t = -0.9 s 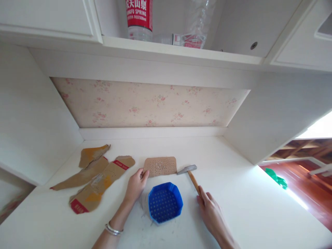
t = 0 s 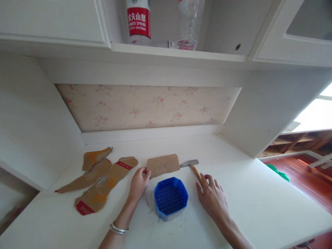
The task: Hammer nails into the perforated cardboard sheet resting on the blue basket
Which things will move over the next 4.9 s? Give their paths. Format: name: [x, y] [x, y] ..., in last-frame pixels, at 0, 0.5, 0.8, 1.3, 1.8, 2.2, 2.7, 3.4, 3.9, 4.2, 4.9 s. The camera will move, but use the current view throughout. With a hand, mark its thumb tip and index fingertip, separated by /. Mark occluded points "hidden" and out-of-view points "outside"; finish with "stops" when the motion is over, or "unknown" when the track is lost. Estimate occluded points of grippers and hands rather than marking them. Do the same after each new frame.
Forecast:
perforated brown cardboard sheet: [163, 165] [163, 165] [159, 166] [163, 158] [154, 160] [157, 161] [160, 166] [160, 164] [160, 165] [160, 165] [159, 162]
bunch of steel nails: hidden hidden hidden hidden [154, 155] [156, 155] [160, 158] [161, 159] [161, 160] [161, 159] [155, 157]
left hand: [149, 171]/[148, 170] [148, 170]/[148, 171] [144, 168]/[144, 170] [144, 163]/[143, 163] [153, 159]/[156, 157] [154, 160]/[156, 158] [157, 161]/[158, 160] [158, 162]/[160, 160] [158, 162]/[160, 161] [158, 162]/[160, 160] [156, 161]/[156, 160]
right hand: [198, 183]/[197, 176] [178, 167]/[176, 164] [173, 164]/[173, 157] [172, 160]/[171, 162] [159, 170]/[158, 166] [165, 163]/[164, 162] [164, 163]/[161, 163] [164, 163]/[161, 162] [163, 165]/[159, 163] [163, 164]/[160, 162] [170, 160]/[166, 160]

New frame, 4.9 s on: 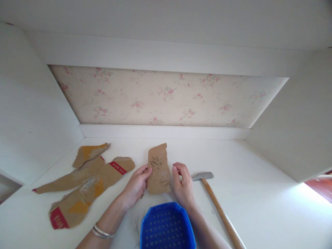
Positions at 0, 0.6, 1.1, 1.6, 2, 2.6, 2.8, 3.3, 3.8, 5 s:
perforated brown cardboard sheet: [159, 170] [160, 174] [155, 170] [158, 173] [158, 174] [160, 179] [160, 178] [160, 176] [162, 179] [151, 168]
bunch of steel nails: [155, 163] [157, 165] [168, 171] [171, 172] [171, 174] [171, 178] [171, 179] [171, 182] hidden [166, 170]
left hand: [155, 169]/[156, 166] [155, 170]/[156, 169] [151, 166]/[154, 164] [154, 168]/[155, 166] [155, 168]/[157, 166] [160, 173]/[163, 171] [158, 172]/[161, 170] [157, 170]/[160, 169] [159, 172]/[162, 172] [149, 166]/[150, 160]
right hand: [173, 170]/[169, 168] [166, 179]/[160, 182] [170, 175]/[165, 175] [173, 174]/[167, 172] [173, 175]/[165, 172] [165, 173]/[161, 173] [166, 173]/[162, 171] [169, 180]/[162, 172] [168, 177]/[162, 179] [169, 173]/[166, 175]

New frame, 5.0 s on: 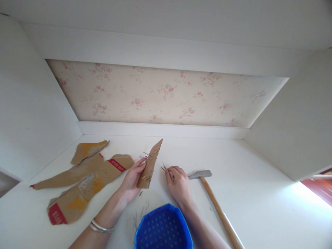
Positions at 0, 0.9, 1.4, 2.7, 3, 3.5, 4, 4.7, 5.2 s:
perforated brown cardboard sheet: [150, 165] [156, 170] [161, 180] [161, 175] [161, 177] [158, 175] [151, 164] [154, 169] [159, 171]
bunch of steel nails: [165, 168] [167, 171] hidden hidden hidden [169, 180] [164, 169] [164, 170] [171, 178]
left hand: [148, 164]/[149, 158] [152, 167]/[153, 161] [159, 172]/[161, 163] [156, 170]/[158, 163] [156, 170]/[159, 164] [153, 168]/[153, 160] [147, 163]/[148, 158] [150, 166]/[152, 160] [154, 166]/[155, 159]
right hand: [168, 171]/[165, 172] [171, 169]/[167, 169] [165, 172]/[163, 168] [167, 176]/[162, 170] [168, 176]/[163, 179] [167, 176]/[162, 180] [168, 173]/[163, 173] [168, 174]/[161, 172] [168, 173]/[165, 172]

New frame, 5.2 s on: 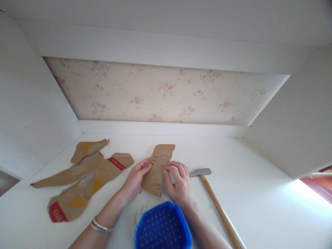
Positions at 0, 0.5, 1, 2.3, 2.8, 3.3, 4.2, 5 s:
perforated brown cardboard sheet: [158, 169] [160, 177] [160, 177] [156, 171] [159, 174] [160, 176] [160, 176] [154, 168]
bunch of steel nails: [170, 176] hidden hidden [171, 175] hidden hidden hidden [162, 168]
left hand: [153, 164]/[154, 158] [158, 169]/[159, 162] [157, 169]/[158, 162] [152, 164]/[154, 159] [155, 168]/[158, 162] [158, 169]/[161, 164] [156, 170]/[159, 165] [153, 166]/[155, 161]
right hand: [167, 171]/[164, 170] [163, 172]/[161, 169] [162, 173]/[158, 170] [169, 171]/[165, 170] [162, 179]/[156, 176] [162, 180]/[157, 181] [160, 178]/[158, 183] [159, 177]/[157, 179]

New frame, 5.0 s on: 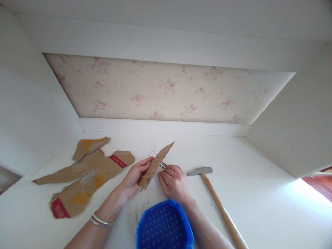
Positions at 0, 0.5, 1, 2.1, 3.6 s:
perforated brown cardboard sheet: [155, 166] [156, 168] [160, 173] [148, 160] [148, 231]
bunch of steel nails: [163, 166] [165, 171] [169, 176] [162, 168] [165, 168]
left hand: [154, 164]/[156, 159] [154, 164]/[157, 159] [157, 167]/[160, 162] [148, 162]/[148, 155] outside
right hand: [160, 174]/[158, 176] [162, 173]/[159, 176] [166, 171]/[162, 169] [164, 171]/[160, 173] [168, 177]/[168, 174]

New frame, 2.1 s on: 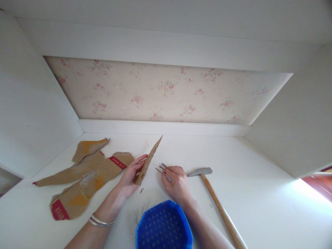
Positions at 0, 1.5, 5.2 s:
perforated brown cardboard sheet: [148, 161] [149, 239] [159, 217]
left hand: [148, 163]/[148, 156] outside outside
right hand: [164, 173]/[161, 174] [168, 178]/[168, 175] [174, 165]/[175, 160]

